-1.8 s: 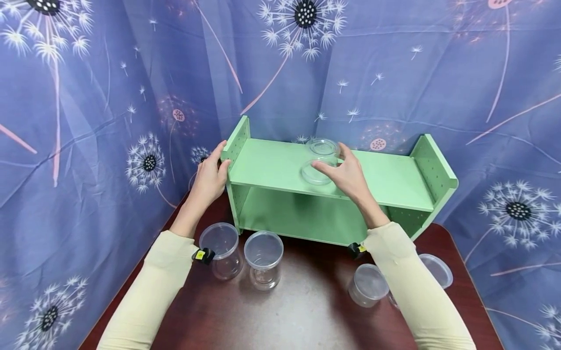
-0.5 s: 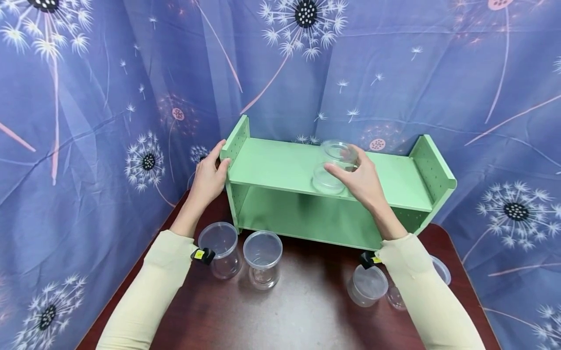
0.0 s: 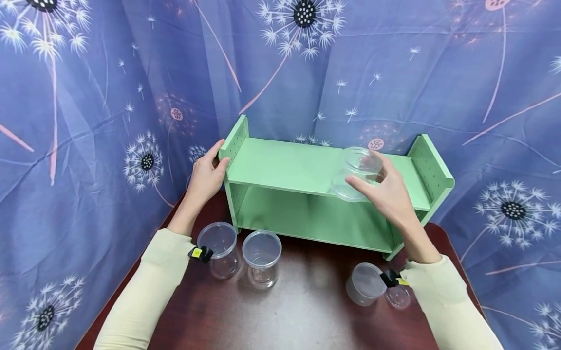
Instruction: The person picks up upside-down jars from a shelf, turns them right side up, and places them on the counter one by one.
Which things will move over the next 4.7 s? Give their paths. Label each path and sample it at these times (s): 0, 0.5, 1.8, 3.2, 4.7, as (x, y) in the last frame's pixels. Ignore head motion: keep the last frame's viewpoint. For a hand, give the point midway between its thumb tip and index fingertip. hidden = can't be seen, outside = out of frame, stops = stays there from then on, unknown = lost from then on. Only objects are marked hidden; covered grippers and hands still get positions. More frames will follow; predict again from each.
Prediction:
clear plastic jar with lid: (356, 174) (388, 187) (390, 241) (348, 261) (336, 262)
left hand: (229, 147) (229, 147) (229, 148) (248, 198) (319, 262)
right hand: (361, 162) (396, 176) (400, 234) (359, 252) (350, 255)

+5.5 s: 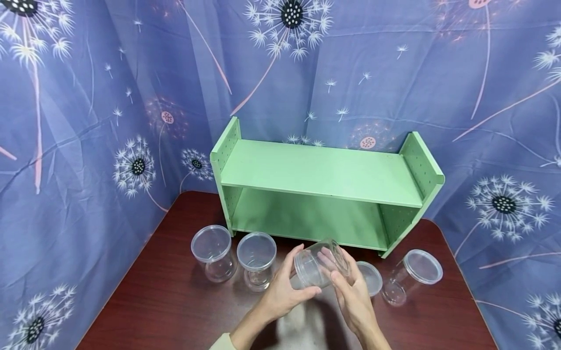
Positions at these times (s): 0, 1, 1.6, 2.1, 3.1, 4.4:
clear plastic jar with lid: (319, 265) (304, 253) (298, 247) (295, 245) (307, 253) (309, 271)
left hand: (313, 265) (295, 251) (287, 243) (287, 238) (308, 246) (315, 264)
right hand: (336, 258) (388, 227) (440, 193) (448, 173) (439, 170) (440, 170)

